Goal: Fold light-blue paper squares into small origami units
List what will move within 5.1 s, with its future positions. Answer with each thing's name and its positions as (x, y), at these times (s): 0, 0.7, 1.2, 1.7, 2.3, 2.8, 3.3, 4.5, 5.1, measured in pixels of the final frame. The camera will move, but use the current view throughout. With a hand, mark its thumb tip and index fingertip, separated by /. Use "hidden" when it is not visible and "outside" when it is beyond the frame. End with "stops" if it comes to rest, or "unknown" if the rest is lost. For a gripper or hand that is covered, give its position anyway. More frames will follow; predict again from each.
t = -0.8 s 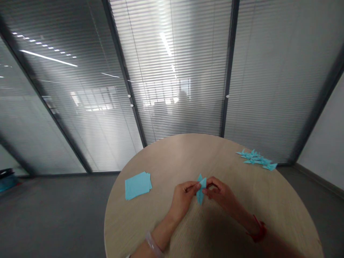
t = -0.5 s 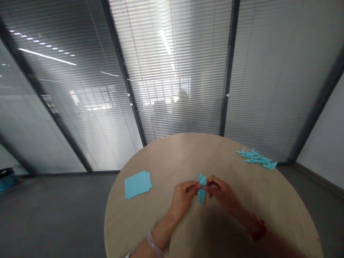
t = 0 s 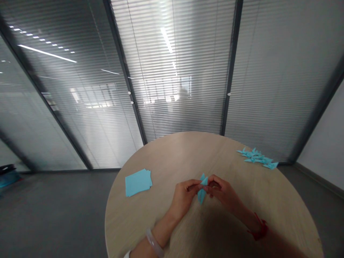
left hand: (203, 186)/(206, 185) (202, 187)/(206, 187) (202, 186)/(206, 185) (201, 187)/(205, 188) (201, 186)/(205, 185) (202, 187)/(203, 178) (201, 186)/(201, 176) (201, 184)/(203, 185) (201, 187)/(204, 188)
right hand: (203, 187)/(206, 188) (204, 189)/(207, 190) (204, 187)/(207, 189) (202, 188)/(207, 193) (203, 187)/(206, 190) (205, 184)/(207, 180) (205, 185)/(206, 187) (203, 188)/(206, 191) (201, 190)/(204, 194)

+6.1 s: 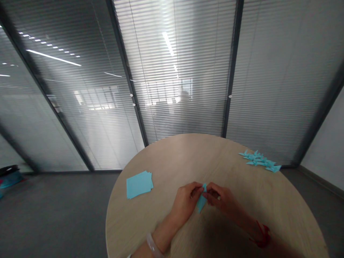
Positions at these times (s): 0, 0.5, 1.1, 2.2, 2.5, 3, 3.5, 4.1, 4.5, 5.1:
light-blue folded origami piece: (203, 199) (205, 195) (204, 192) (204, 194) (204, 193) (203, 199) (205, 197) (204, 195) (204, 192) (200, 187)
left hand: (202, 189)/(206, 190) (202, 188)/(205, 189) (200, 186)/(202, 187) (202, 187)/(204, 190) (201, 187)/(204, 191) (202, 191)/(204, 194) (203, 189)/(205, 197) (203, 186)/(203, 194) (209, 197)/(205, 196) (201, 186)/(201, 188)
right hand: (202, 193)/(205, 198) (205, 189)/(207, 194) (204, 191)/(204, 195) (205, 191)/(206, 196) (205, 191)/(207, 198) (201, 196)/(207, 203) (201, 192)/(206, 199) (205, 188)/(208, 197) (207, 185)/(206, 190) (203, 193)/(202, 194)

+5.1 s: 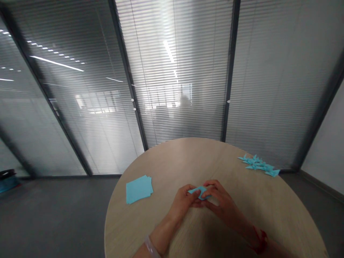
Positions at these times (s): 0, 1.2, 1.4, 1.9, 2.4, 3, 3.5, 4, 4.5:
light-blue folded origami piece: (200, 192) (201, 191) (202, 192) (202, 192) (200, 192) (203, 196) (205, 198) (205, 201) (205, 202)
left hand: (202, 191)/(201, 193) (205, 194)/(206, 194) (206, 195)/(206, 195) (206, 196)/(205, 195) (201, 194)/(200, 187) (207, 200)/(208, 200) (205, 195)/(208, 201) (205, 196)/(208, 204) (206, 198)/(209, 205)
right hand: (203, 198)/(202, 199) (206, 192)/(205, 196) (206, 193)/(207, 195) (206, 193)/(210, 183) (208, 192)/(206, 181) (207, 193)/(201, 192) (209, 194)/(201, 193) (208, 193)/(202, 198) (207, 196)/(203, 201)

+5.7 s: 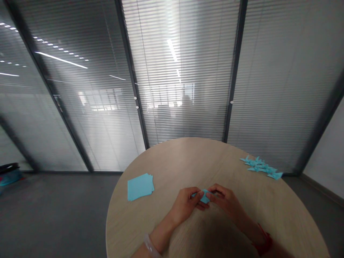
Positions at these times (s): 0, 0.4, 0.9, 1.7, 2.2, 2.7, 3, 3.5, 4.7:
light-blue folded origami piece: (205, 196) (205, 194) (205, 194) (204, 194) (205, 197) (204, 198) (203, 190) (205, 191) (202, 192)
left hand: (207, 192)/(207, 201) (204, 189)/(206, 199) (206, 191)/(209, 199) (203, 193)/(205, 194) (203, 194)/(204, 196) (201, 193)/(202, 198) (199, 187)/(198, 194) (203, 191)/(203, 196) (204, 193)/(202, 188)
right hand: (207, 193)/(208, 195) (209, 191)/(206, 193) (208, 193)/(203, 190) (209, 193)/(204, 197) (208, 196)/(204, 199) (208, 193)/(208, 200) (210, 189)/(209, 186) (208, 191)/(207, 193) (207, 193)/(204, 200)

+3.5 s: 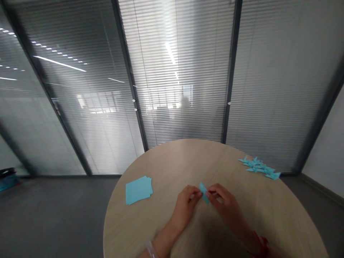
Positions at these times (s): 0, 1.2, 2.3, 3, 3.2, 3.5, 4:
left hand: (202, 193)/(202, 198) (202, 195)/(201, 191) (203, 198)/(203, 194) (200, 197)/(197, 189) (201, 198)/(199, 190) (205, 198)/(204, 190) (201, 196)/(203, 197)
right hand: (207, 193)/(206, 195) (206, 195)/(203, 202) (206, 195)/(206, 201) (205, 199)/(200, 198) (207, 196)/(201, 199) (208, 192)/(205, 194) (206, 195)/(204, 199)

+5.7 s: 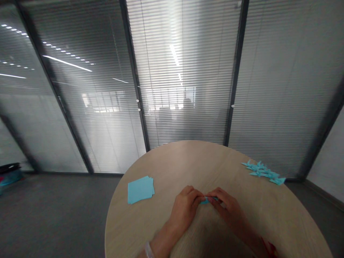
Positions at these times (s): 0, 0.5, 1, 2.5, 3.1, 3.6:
light-blue folded origami piece: (206, 201) (206, 201) (206, 201) (205, 202) (204, 213) (203, 214)
left hand: (202, 197)/(205, 200) (202, 197)/(205, 201) (202, 197)/(206, 201) (202, 195)/(205, 195) (204, 204)/(207, 207) (204, 204)/(207, 207)
right hand: (209, 198)/(205, 201) (209, 197)/(207, 202) (209, 197)/(208, 203) (207, 200)/(204, 201) (204, 208)/(201, 211) (203, 209)/(201, 212)

